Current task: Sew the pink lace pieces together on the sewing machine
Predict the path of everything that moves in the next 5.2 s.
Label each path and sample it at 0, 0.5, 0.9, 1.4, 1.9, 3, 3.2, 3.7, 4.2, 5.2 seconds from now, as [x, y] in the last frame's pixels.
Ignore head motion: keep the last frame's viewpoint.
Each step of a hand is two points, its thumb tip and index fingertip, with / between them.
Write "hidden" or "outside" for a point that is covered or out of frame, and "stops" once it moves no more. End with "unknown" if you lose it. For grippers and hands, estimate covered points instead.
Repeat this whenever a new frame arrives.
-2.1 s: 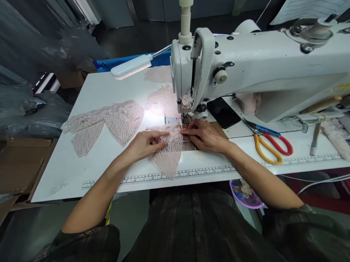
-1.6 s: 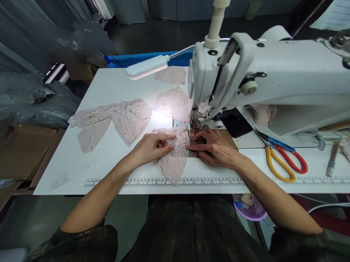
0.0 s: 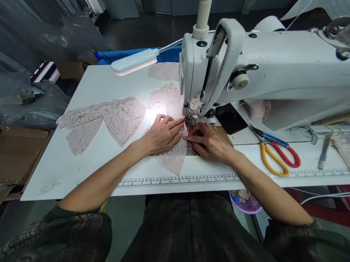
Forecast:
pink lace piece: [172, 146] [172, 146] [171, 146] [172, 145] [173, 136] [176, 128] [173, 127] [172, 128] [171, 124] [172, 127]
left hand: [181, 135]/[185, 127] [181, 135]/[186, 127] [182, 136]/[186, 129] [182, 141]/[186, 134] [184, 136]/[185, 127] [180, 148]/[182, 145] [180, 151]/[178, 152] [180, 145]/[178, 149] [182, 145]/[179, 142] [177, 148]/[181, 148]
right hand: [193, 145]/[182, 140] [193, 145]/[183, 140] [193, 145]/[183, 140] [193, 142]/[184, 137] [192, 136]/[185, 130] [199, 133]/[189, 127] [201, 132]/[193, 130] [185, 156]/[187, 154] [185, 150]/[184, 145] [190, 164]/[181, 160]

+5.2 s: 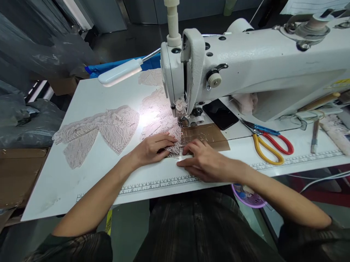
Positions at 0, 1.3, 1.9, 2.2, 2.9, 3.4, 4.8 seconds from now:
pink lace piece: [166, 130] [166, 128] [166, 129] [166, 127] [164, 120] stops
left hand: [172, 150]/[177, 149] [176, 150]/[176, 153] [175, 148]/[178, 149] [176, 145]/[179, 144] [178, 137]/[179, 136] [179, 138]/[180, 137] [179, 143]/[178, 142]
right hand: [187, 163]/[178, 161] [190, 142]/[181, 141] [189, 139]/[180, 136] [188, 137]/[180, 133] [188, 135]/[180, 130] [194, 131]/[188, 127] [190, 139]/[180, 135]

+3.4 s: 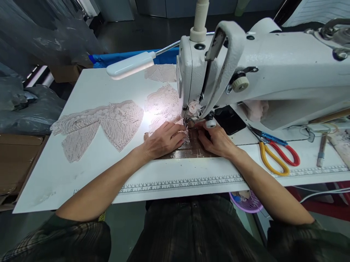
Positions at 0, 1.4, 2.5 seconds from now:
right hand: [200, 133]/[194, 129] [195, 141]/[185, 136] [192, 138]/[185, 131]

